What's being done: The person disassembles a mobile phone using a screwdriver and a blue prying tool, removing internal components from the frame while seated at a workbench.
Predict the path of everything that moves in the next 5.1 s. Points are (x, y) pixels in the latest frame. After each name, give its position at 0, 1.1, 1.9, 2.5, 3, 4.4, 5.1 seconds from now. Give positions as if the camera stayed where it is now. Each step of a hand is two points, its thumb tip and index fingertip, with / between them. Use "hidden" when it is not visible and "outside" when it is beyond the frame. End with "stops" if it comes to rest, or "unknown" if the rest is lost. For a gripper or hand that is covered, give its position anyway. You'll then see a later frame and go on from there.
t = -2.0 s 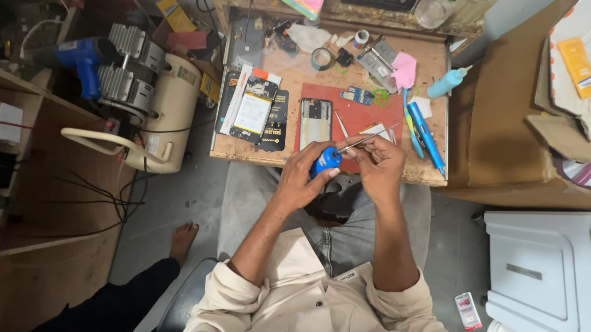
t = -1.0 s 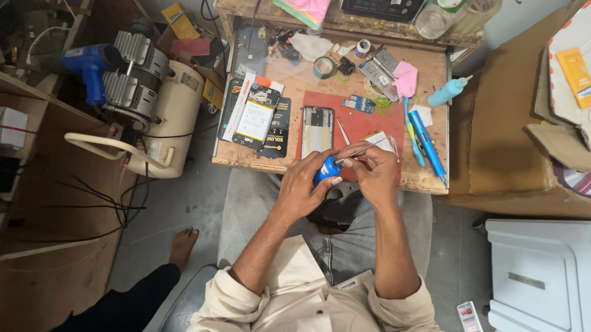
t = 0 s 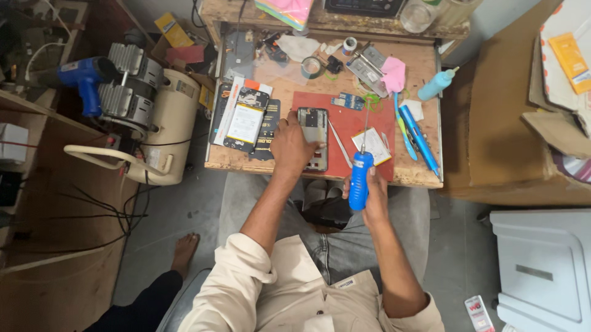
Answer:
blue-handled screwdriver tool: (362, 168) (341, 200) (335, 205) (335, 207) (325, 217) (337, 208) (336, 208)
gray phone frame: (313, 138) (287, 135) stops
left hand: (324, 144)/(292, 116) (263, 125)/(288, 111) (261, 128)/(287, 111) (261, 130)/(287, 112) stops
right hand: (372, 168)/(352, 163) (338, 205)/(340, 186) (332, 214)/(334, 194) (332, 215)/(334, 197) (325, 222)/(324, 202) (334, 217)/(335, 196) (333, 218)/(334, 198)

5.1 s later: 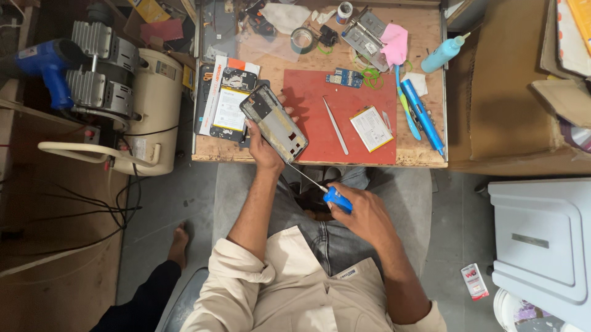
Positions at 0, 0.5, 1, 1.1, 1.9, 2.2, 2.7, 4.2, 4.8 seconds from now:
blue-handled screwdriver tool: (334, 196) (336, 196) (333, 196) (333, 197) (335, 183) (328, 151) (312, 155) stops
gray phone frame: (274, 124) (274, 123) (272, 124) (273, 124) (296, 129) (299, 134) stops
left hand: (245, 121)/(269, 96) (246, 120)/(268, 97) (244, 123)/(266, 98) (244, 123)/(266, 98) (264, 122)/(294, 99) (263, 115)/(296, 94) (265, 115)/(293, 93) (263, 116)/(293, 97) (263, 115)/(296, 97)
right hand: (332, 206)/(332, 184) (333, 205)/(334, 183) (330, 207)/(330, 186) (329, 206)/(329, 186) (332, 191)/(334, 166) (323, 160)/(328, 136) (307, 162)/(314, 133) (306, 164)/(310, 136) (306, 164)/(310, 137)

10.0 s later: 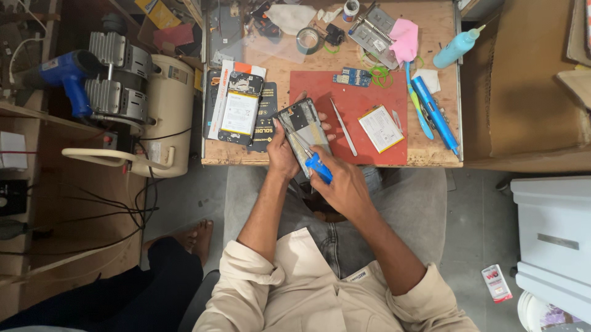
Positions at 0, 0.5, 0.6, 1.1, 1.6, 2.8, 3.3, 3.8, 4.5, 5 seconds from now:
blue-handled screwdriver tool: (316, 163) (314, 167) (314, 166) (307, 173) (308, 174) (311, 178) (311, 180) (313, 182) stops
left hand: (271, 117)/(302, 96) (268, 118)/(301, 94) (267, 118)/(301, 94) (268, 121)/(293, 92) (268, 122)/(291, 92) (264, 124)/(289, 93) stops
right hand: (312, 173)/(314, 146) (310, 176)/(312, 149) (310, 176)/(312, 150) (304, 182)/(304, 160) (304, 183)/(305, 161) (308, 187)/(308, 164) (307, 188)/(309, 165) (309, 190)/(310, 167) (310, 191)/(312, 168) (313, 192)/(314, 169)

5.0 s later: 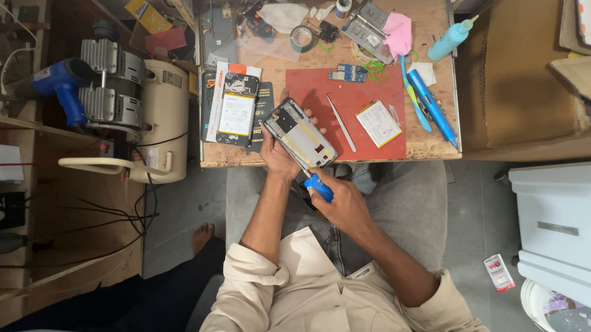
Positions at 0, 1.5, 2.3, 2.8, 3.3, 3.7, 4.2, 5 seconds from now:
blue-handled screwdriver tool: (315, 184) (314, 188) (321, 191) (324, 192) (319, 194) (321, 193) (322, 199) (320, 198)
left hand: (258, 123)/(286, 92) (257, 127)/(279, 95) (254, 128)/(275, 97) (251, 129)/(278, 102) stops
right hand: (312, 192)/(313, 169) (311, 196)/(313, 173) (318, 199)/(320, 176) (321, 201)/(321, 178) (315, 203)/(319, 178) (316, 203)/(321, 178) stops

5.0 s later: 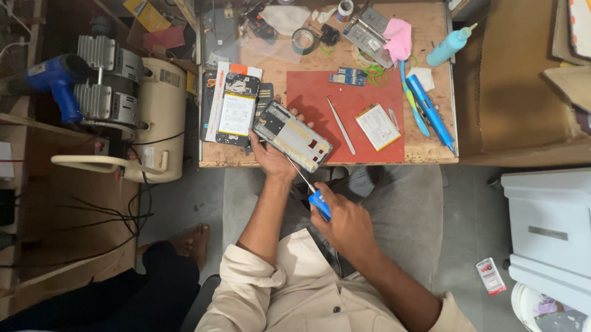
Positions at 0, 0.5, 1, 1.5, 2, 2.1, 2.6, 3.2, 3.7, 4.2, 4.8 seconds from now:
blue-handled screwdriver tool: (318, 200) (323, 207) (325, 207) (331, 213) (336, 216) (336, 217) (340, 220) (346, 217) (340, 220) (333, 215) (322, 205)
right hand: (313, 209)/(320, 185) (317, 212)/(322, 188) (319, 214)/(325, 189) (326, 219)/(330, 196) (331, 224)/(335, 199) (332, 224)/(336, 200) (336, 228)/(340, 203) (341, 228)/(346, 201) (335, 227)/(338, 204) (329, 223)/(330, 200) (319, 213)/(321, 189)

